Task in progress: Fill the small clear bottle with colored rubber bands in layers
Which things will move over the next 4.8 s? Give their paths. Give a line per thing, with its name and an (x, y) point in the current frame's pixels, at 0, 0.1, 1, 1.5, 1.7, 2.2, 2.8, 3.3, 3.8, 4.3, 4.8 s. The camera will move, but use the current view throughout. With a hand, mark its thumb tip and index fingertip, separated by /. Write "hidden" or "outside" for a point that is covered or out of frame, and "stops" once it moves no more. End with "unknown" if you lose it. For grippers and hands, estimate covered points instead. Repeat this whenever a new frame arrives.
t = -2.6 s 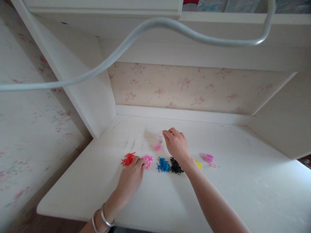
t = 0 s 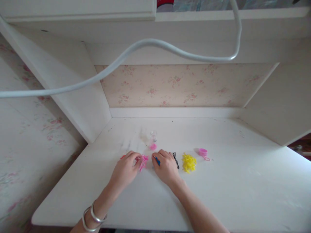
pink rubber band: hidden hidden (156, 151) (156, 151) (159, 143) (153, 132) hidden hidden hidden hidden hidden
pink rubber band: hidden hidden hidden hidden hidden hidden (142, 145) (152, 131) hidden hidden hidden
left hand: (141, 159)/(142, 159) (139, 167)/(140, 168) (136, 168)/(137, 169) (138, 157)/(139, 161) (138, 157)/(140, 160) (137, 157)/(138, 161) (139, 143)/(141, 145) (150, 127)/(151, 129) (149, 130)/(151, 131) (140, 161)/(142, 164) (142, 166)/(144, 167)
right hand: (154, 157)/(152, 158) (155, 155)/(153, 156) (158, 152)/(155, 153) (158, 151)/(155, 152) (161, 144)/(158, 144) (157, 132)/(154, 131) (145, 169)/(147, 171) (147, 169)/(148, 171) (148, 170)/(149, 172) (148, 169)/(147, 170) (152, 159)/(151, 161)

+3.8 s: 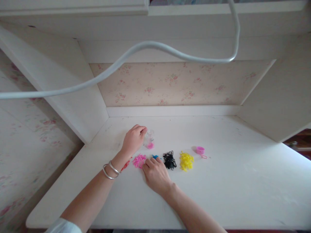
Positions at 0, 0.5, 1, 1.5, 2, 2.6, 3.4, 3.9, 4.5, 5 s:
pink rubber band: hidden hidden hidden (147, 158) (148, 156) (154, 132) hidden hidden hidden hidden
pink rubber band: hidden hidden hidden hidden hidden hidden hidden hidden (135, 157) (147, 131)
left hand: (146, 129)/(147, 130) (137, 161)/(139, 163) (139, 166)/(141, 166) (138, 165)/(140, 167) (139, 165)/(140, 167) (138, 163)/(139, 165) (135, 158)/(136, 164) (135, 156)/(135, 164) (135, 155)/(135, 160) (146, 128)/(147, 130)
right hand: (145, 169)/(146, 172) (145, 168)/(144, 170) (149, 158)/(149, 160) (151, 156)/(151, 159) (152, 155)/(151, 157) (158, 132)/(155, 133) (150, 155)/(149, 156) (147, 164)/(148, 167) stops

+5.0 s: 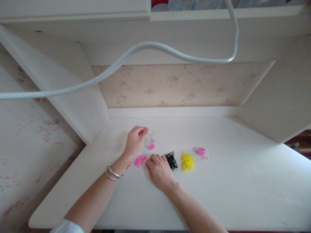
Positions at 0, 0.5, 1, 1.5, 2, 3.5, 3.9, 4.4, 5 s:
pink rubber band: hidden hidden (154, 148) (153, 130) hidden hidden hidden hidden hidden
pink rubber band: hidden hidden hidden hidden hidden hidden hidden (152, 149) (152, 131)
left hand: (148, 129)/(149, 131) (148, 128)/(150, 130) (138, 163)/(137, 165) (135, 166)/(137, 167) (134, 164)/(138, 163) (149, 130)/(151, 131) (147, 131)/(150, 131) (136, 165)/(138, 167) (134, 165)/(138, 164)
right hand: (147, 164)/(148, 166) (147, 163)/(148, 166) (157, 148)/(154, 149) (155, 128)/(154, 129) (154, 128)/(153, 129) (143, 166)/(143, 167) (144, 164)/(144, 168) (155, 151)/(152, 151) (156, 130)/(153, 129)

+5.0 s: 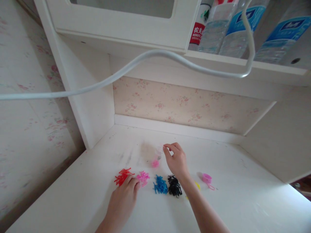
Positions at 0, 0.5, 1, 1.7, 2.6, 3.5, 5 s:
pink rubber band: hidden hidden hidden (144, 172) (157, 147) hidden hidden
left hand: (137, 183)/(140, 182) (136, 178)/(137, 179) (137, 177)/(136, 179) (144, 169)/(144, 175) (156, 145)/(156, 149) (143, 182)/(141, 186) (142, 170)/(141, 175)
right hand: (166, 147)/(163, 146) (164, 157)/(161, 156) (145, 186)/(147, 188) (149, 184)/(149, 189) (154, 182)/(151, 184) (168, 148)/(165, 146) (148, 189)/(149, 191)

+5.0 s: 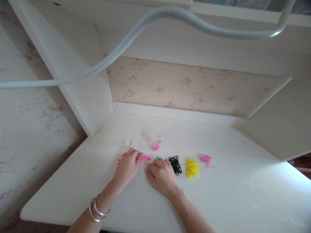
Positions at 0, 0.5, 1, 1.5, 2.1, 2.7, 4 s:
pink rubber band: hidden (144, 155) (148, 152) (161, 130) hidden hidden hidden
pink rubber band: hidden hidden hidden hidden (154, 158) (164, 140) hidden
left hand: (142, 153)/(142, 158) (143, 152)/(142, 157) (145, 146)/(144, 152) (161, 127)/(159, 129) (153, 138)/(152, 142) (146, 165)/(144, 168) (143, 160)/(144, 163)
right hand: (149, 170)/(151, 172) (149, 168)/(150, 171) (149, 170)/(150, 173) (150, 168)/(151, 171) (158, 159)/(154, 160) (168, 140)/(165, 141) (162, 150)/(159, 151)

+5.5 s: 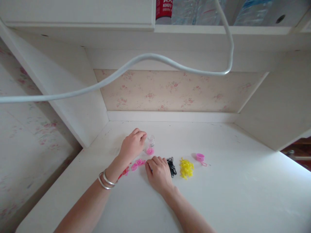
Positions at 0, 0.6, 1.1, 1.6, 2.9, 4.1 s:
pink rubber band: hidden (157, 143) (152, 136) hidden hidden hidden
pink rubber band: hidden hidden hidden (135, 174) (131, 174) (147, 136)
left hand: (145, 136)/(146, 138) (131, 168)/(130, 173) (131, 168)/(132, 171) (131, 168)/(132, 170) (126, 174)/(126, 176) (146, 135)/(145, 138)
right hand: (148, 163)/(148, 166) (161, 142)/(158, 144) (155, 135)/(153, 137) (156, 138)/(153, 140) (141, 175)/(143, 177) (142, 173)/(143, 176)

